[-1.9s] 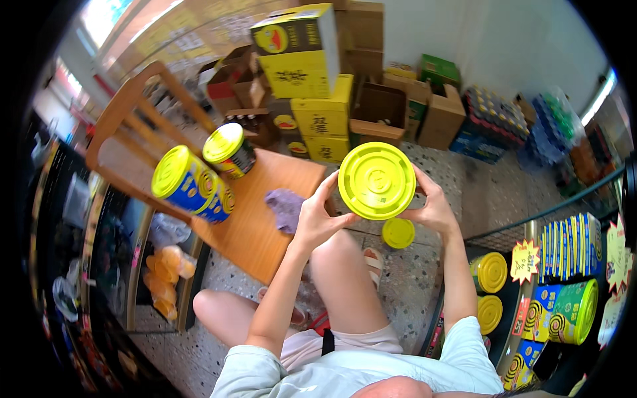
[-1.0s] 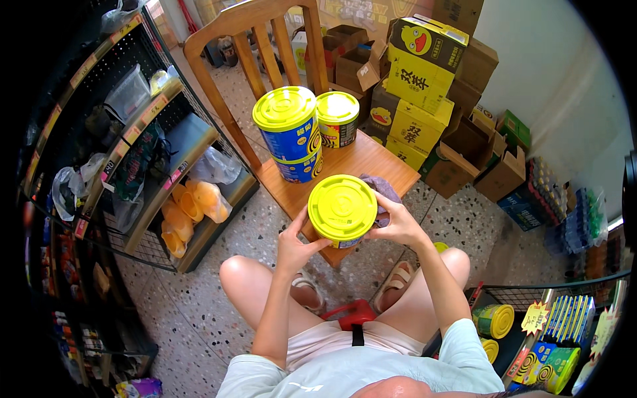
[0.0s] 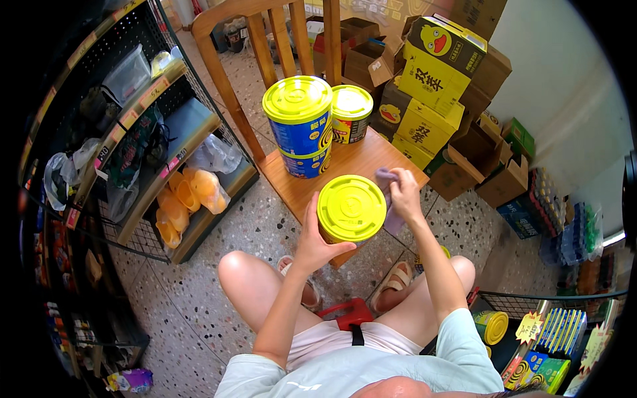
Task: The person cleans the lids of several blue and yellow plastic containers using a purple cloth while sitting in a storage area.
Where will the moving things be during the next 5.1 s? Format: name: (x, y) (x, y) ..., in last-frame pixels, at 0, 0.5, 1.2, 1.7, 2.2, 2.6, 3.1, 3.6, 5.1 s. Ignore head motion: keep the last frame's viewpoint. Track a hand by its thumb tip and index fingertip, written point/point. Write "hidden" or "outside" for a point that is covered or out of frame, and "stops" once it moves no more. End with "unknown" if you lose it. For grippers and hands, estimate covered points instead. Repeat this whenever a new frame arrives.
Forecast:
purple cloth: (390, 197) (370, 208) (378, 204) (389, 213) (393, 222) (384, 237) (381, 215) (372, 211) (404, 221)
left hand: (353, 245)/(312, 192) (363, 241)/(328, 190) stops
right hand: (391, 181)/(389, 172) (380, 215)/(372, 205) (363, 221)/(347, 208) (369, 201)/(364, 192) (386, 214)/(385, 208) (376, 232)/(373, 226) (349, 220)/(340, 207) (357, 192)/(355, 187) (405, 223)/(393, 217)

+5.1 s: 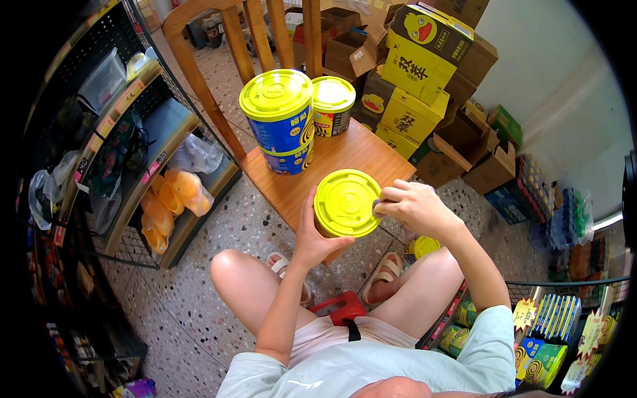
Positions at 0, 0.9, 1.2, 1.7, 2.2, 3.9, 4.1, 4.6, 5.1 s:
purple cloth: (392, 216) (354, 167) (341, 177) (389, 201) (374, 230) (368, 209) (380, 202) (361, 226) (361, 209)
right hand: (393, 217)/(381, 212) (342, 183)/(330, 177) (345, 184)/(333, 177) (385, 193)/(378, 184) (378, 238)/(370, 226) (348, 233)/(332, 221) (335, 217)/(330, 208) (349, 234)/(343, 225) (340, 187)/(342, 181)

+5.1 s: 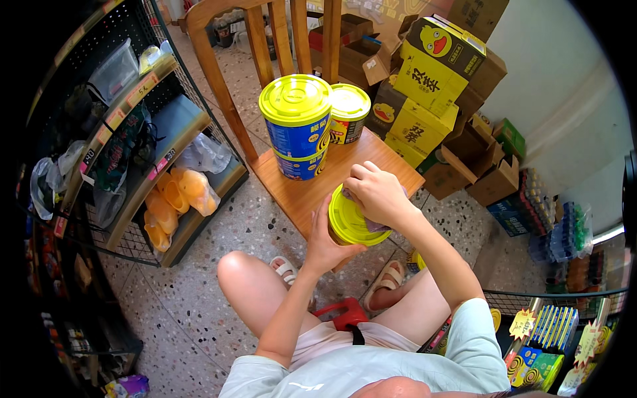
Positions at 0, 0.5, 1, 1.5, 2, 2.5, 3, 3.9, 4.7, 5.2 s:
blue tub with yellow lid: (359, 214) (359, 214) (358, 212) (357, 212) (356, 213) (359, 212) (356, 213) (355, 214) (351, 211) (348, 223)
purple cloth: (371, 217) (377, 215) (377, 213) (400, 243) (388, 238) (358, 235) (369, 223) (388, 243) (375, 245) (379, 237)
left hand: (365, 249)/(328, 195) (365, 249)/(327, 194) (359, 244)/(325, 192) (362, 244)/(324, 193) (362, 244)/(324, 192) (363, 243)/(323, 192) (361, 244)/(332, 198) (358, 245)/(321, 193) (350, 237)/(320, 195) (338, 218)/(323, 197)
right hand: (351, 195)/(353, 189) (364, 193)/(363, 188) (363, 193)/(362, 188) (389, 214)/(391, 211) (382, 203)/(383, 199) (360, 245)/(354, 236) (335, 215)/(329, 208) (392, 223)/(391, 216) (384, 226)/(384, 220) (379, 226)/(380, 219)

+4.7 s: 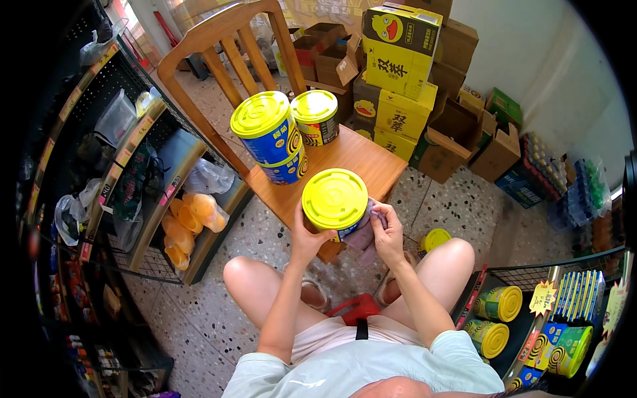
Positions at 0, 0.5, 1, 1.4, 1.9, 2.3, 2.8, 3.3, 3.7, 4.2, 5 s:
blue tub with yellow lid: (335, 205) (333, 216) (331, 209) (329, 209) (327, 210) (324, 208) (323, 209) (322, 210) (318, 210) (317, 210) (335, 211)
purple cloth: (364, 234) (357, 223) (345, 228) (340, 243) (335, 208) (335, 227) (331, 247) (342, 249) (330, 213) (329, 236) (350, 240)
left hand: (338, 229)/(306, 195) (319, 212)/(308, 196) (307, 196)/(310, 184) (307, 191)/(308, 185) (311, 190)/(307, 189) (303, 188)/(301, 187) (301, 186)/(300, 181) (306, 189)/(304, 188) (303, 187)/(302, 187) (300, 187)/(298, 186) (306, 189)/(310, 191)
right hand: (370, 214)/(369, 209) (356, 212)/(353, 205) (343, 224)/(339, 216) (340, 243)/(333, 236) (331, 188)/(326, 181) (330, 222)/(327, 214) (332, 251)/(324, 243) (345, 245)/(338, 238) (327, 199)/(321, 193) (324, 230)/(320, 223) (345, 252)/(337, 245)

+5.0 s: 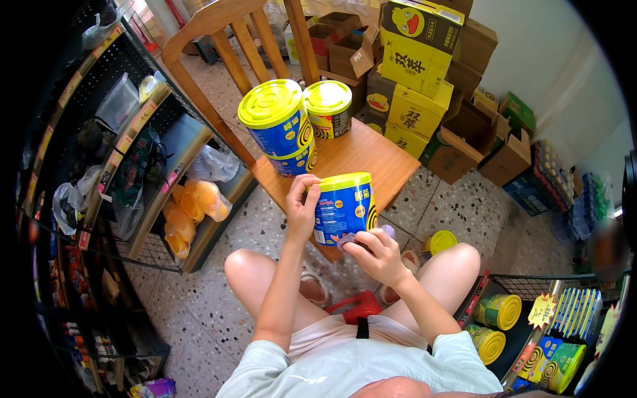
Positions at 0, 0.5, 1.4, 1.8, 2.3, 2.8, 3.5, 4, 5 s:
purple cloth: (358, 240) (352, 242) (348, 236) (350, 241) (356, 242) (349, 247) (347, 231) (355, 244) (351, 251)
left hand: (316, 184)/(319, 186) (326, 179)/(327, 179) (324, 180)/(328, 182) (333, 182)/(336, 177) (327, 180)/(326, 181) (327, 183)/(328, 184) (324, 184)/(325, 185) (322, 184)/(323, 186) (330, 187)/(335, 189)
right hand: (353, 253)/(345, 245) (350, 250)/(341, 241) (348, 233)/(343, 224) (348, 251)/(338, 243) (357, 248)/(352, 240) (348, 244)/(344, 235) (344, 224)/(341, 214) (359, 252)/(351, 244) (350, 249)/(345, 240)

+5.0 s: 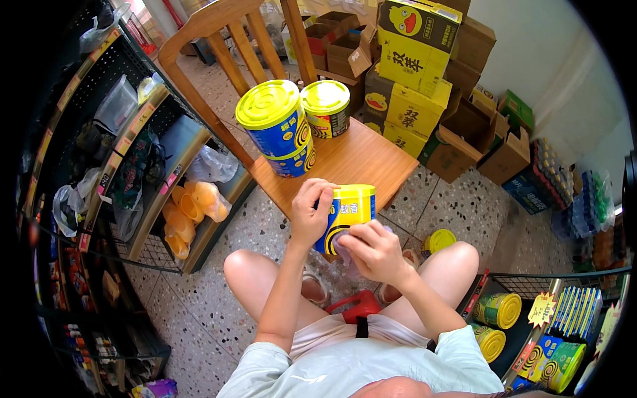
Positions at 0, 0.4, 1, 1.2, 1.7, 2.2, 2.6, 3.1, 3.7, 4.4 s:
purple cloth: (349, 251) (353, 216) (352, 251) (361, 248) (364, 245) (353, 228) (349, 229) (358, 248) (364, 246) (345, 231)
left hand: (329, 187)/(334, 189) (333, 188)/(337, 189) (328, 186)/(333, 189) (324, 187)/(329, 189) (314, 185)/(324, 187) (331, 189)/(339, 189) (327, 187)/(334, 188) (324, 186)/(331, 187) (309, 189)/(322, 189) (323, 187)/(333, 188)
right hand: (349, 249)/(343, 240) (350, 203)/(348, 193) (350, 259)/(344, 251) (359, 257)/(352, 250) (361, 254)/(354, 248) (353, 224)/(348, 214) (347, 222)/(343, 215) (356, 257)/(351, 250) (360, 256)/(356, 248) (342, 219)/(338, 211)

